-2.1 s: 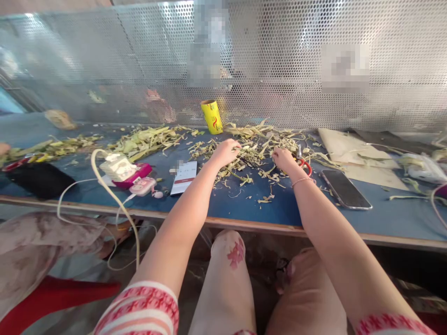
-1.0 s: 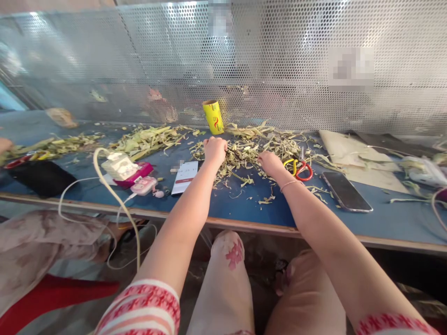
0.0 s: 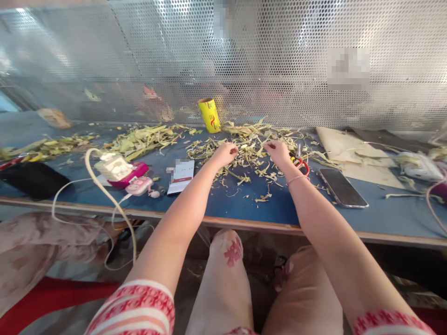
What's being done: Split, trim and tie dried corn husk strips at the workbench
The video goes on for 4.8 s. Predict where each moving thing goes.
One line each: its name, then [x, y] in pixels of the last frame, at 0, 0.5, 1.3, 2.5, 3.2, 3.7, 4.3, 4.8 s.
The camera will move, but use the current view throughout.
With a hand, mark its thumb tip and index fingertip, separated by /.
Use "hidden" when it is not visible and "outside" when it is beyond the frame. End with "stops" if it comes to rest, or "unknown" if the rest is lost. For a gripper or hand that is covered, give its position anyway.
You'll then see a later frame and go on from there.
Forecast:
left hand: [235, 153]/[239, 153] [230, 158]/[235, 156] [227, 142]/[230, 144] [233, 150]/[231, 151] [228, 144]/[228, 147] [229, 149]/[229, 148] [229, 147]/[229, 145] [233, 146]/[233, 146]
right hand: [265, 146]/[262, 147] [270, 138]/[266, 138] [267, 145]/[263, 147] [281, 143]/[278, 143] [293, 136]/[291, 137] [303, 127]/[304, 132] [292, 137]/[288, 139] [276, 158]/[273, 159]

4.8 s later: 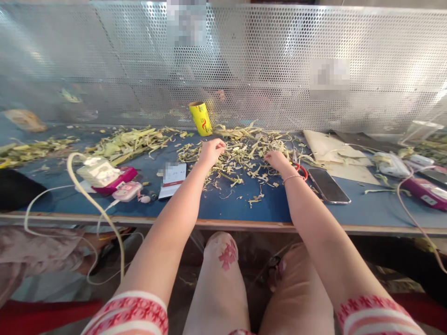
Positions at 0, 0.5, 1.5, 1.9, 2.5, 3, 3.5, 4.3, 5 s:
left hand: [225, 149]/[226, 149] [231, 152]/[233, 149] [238, 153]/[239, 155] [237, 147]/[241, 147] [241, 154]/[243, 156] [243, 155]/[245, 159] [245, 150]/[242, 149] [238, 149]/[238, 146] [246, 150]/[241, 146]
right hand: [267, 160]/[264, 162] [258, 152]/[257, 154] [270, 147]/[267, 148] [262, 143]/[259, 144] [262, 147]/[259, 148] [246, 146]/[243, 148] stops

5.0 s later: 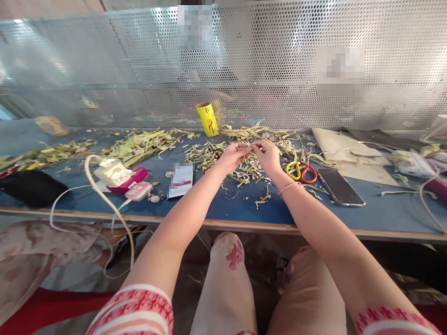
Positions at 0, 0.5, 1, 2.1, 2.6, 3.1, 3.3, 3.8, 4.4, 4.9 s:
left hand: [252, 149]/[247, 146] [251, 143]/[248, 143] [250, 140]/[247, 142] [253, 143]/[249, 142] [251, 142]/[248, 142] [251, 141]/[247, 143] [253, 148]/[249, 143] stops

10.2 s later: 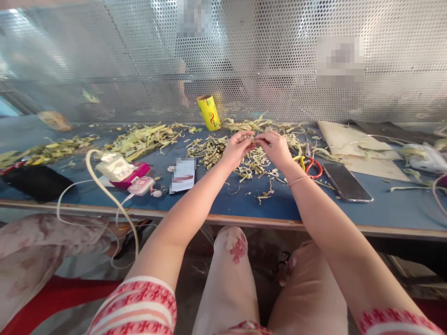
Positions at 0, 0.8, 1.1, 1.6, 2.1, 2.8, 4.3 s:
left hand: [253, 138]/[252, 135] [254, 140]/[251, 137] [255, 142]/[252, 138] [258, 146]/[254, 141] [256, 147]/[253, 144] [252, 144]/[254, 140] [250, 138]/[251, 129]
right hand: [255, 140]/[252, 142] [257, 142]/[254, 144] [255, 142]/[257, 146] [258, 145]/[262, 151] [257, 146]/[262, 150] [259, 141]/[262, 147] [258, 140]/[263, 146]

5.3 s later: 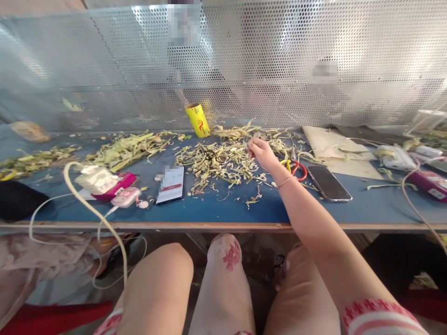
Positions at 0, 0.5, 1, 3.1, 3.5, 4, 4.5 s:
small dried corn husk strip: [249, 142] [250, 142] [249, 144] [247, 150] [250, 146] [246, 152] [245, 152]
right hand: [246, 142]/[251, 151] [249, 143]/[252, 152] [249, 143]/[252, 150] [248, 153]/[249, 157] [250, 149]/[252, 154] [247, 150]/[252, 156] [247, 152]/[252, 158]

